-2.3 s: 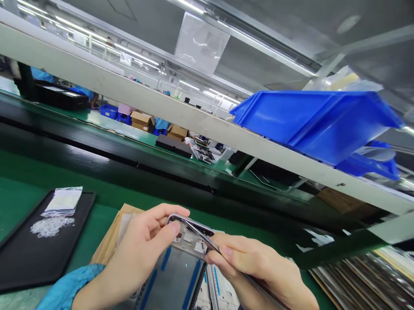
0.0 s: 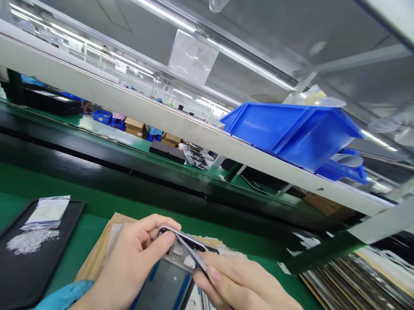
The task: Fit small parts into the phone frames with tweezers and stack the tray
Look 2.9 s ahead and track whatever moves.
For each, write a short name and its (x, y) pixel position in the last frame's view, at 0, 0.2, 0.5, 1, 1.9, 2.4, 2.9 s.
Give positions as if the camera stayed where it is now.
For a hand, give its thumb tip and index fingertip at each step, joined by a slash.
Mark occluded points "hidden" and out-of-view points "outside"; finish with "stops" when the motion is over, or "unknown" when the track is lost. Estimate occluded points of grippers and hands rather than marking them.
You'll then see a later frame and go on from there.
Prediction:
metal tweezers: hidden hidden hidden (201, 206) (190, 211) (184, 209) (185, 209)
phone frame with blue strips: (169, 277) (169, 279) (165, 278) outside outside outside hidden
left hand: (181, 230)/(181, 233) (181, 233)/(181, 235) (162, 230)/(158, 233) (98, 295)/(83, 309) (60, 251)/(60, 253) (58, 232)/(56, 235) (80, 206)/(74, 215)

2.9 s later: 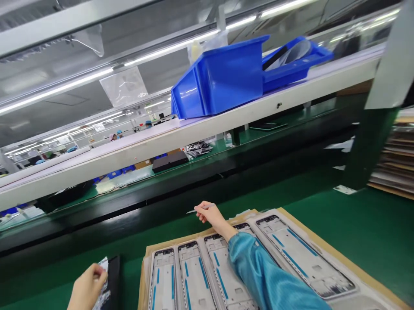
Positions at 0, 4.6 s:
metal tweezers: (199, 210) (203, 235)
right hand: (194, 206)/(196, 211) (197, 232)/(193, 230)

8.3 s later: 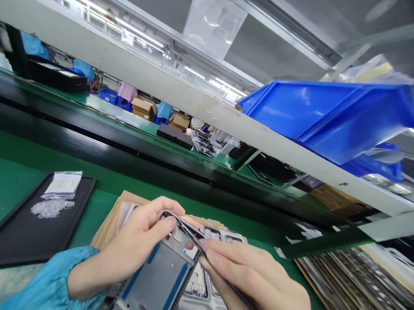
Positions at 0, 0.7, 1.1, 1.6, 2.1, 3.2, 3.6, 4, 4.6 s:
metal tweezers: (213, 260) (214, 260) (209, 258) (215, 254) (221, 230) (234, 260) (232, 255) (230, 258) (229, 252)
phone frame with blue strips: (162, 271) (162, 268) (161, 267) (163, 263) (164, 261) (167, 260) (171, 263) stops
left hand: (180, 214)/(182, 217) (175, 210)/(183, 211) (174, 210)/(182, 213) (174, 209)/(181, 211) (176, 212)/(181, 215) (175, 213)/(177, 219) (178, 209)/(174, 202) (186, 214)/(178, 211) (182, 212)/(184, 214)
right hand: (208, 258)/(209, 260) (200, 247)/(203, 251) (199, 245)/(200, 254) (198, 246)/(201, 246) (208, 225)/(213, 232) (201, 248)/(211, 245) (203, 244)/(212, 246) (202, 244)/(203, 243) (202, 242)/(204, 239)

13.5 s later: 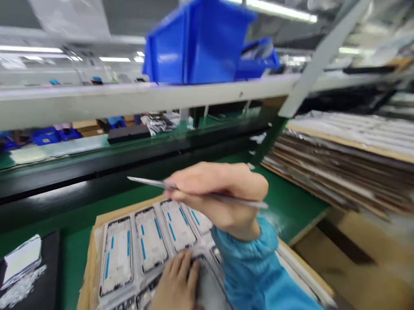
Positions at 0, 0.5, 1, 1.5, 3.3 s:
metal tweezers: (197, 192) (201, 178) (194, 176) (170, 192) hidden
phone frame with blue strips: (208, 288) (214, 307) (208, 309) (94, 246) (93, 273)
left hand: (193, 307)/(199, 265) (203, 283)/(203, 248) (178, 292)/(202, 284) (73, 215)/(61, 209) (91, 218)/(107, 216)
right hand: (165, 204)/(170, 196) (186, 188)/(190, 182) (176, 183)/(181, 178) (149, 200)/(149, 197) unknown

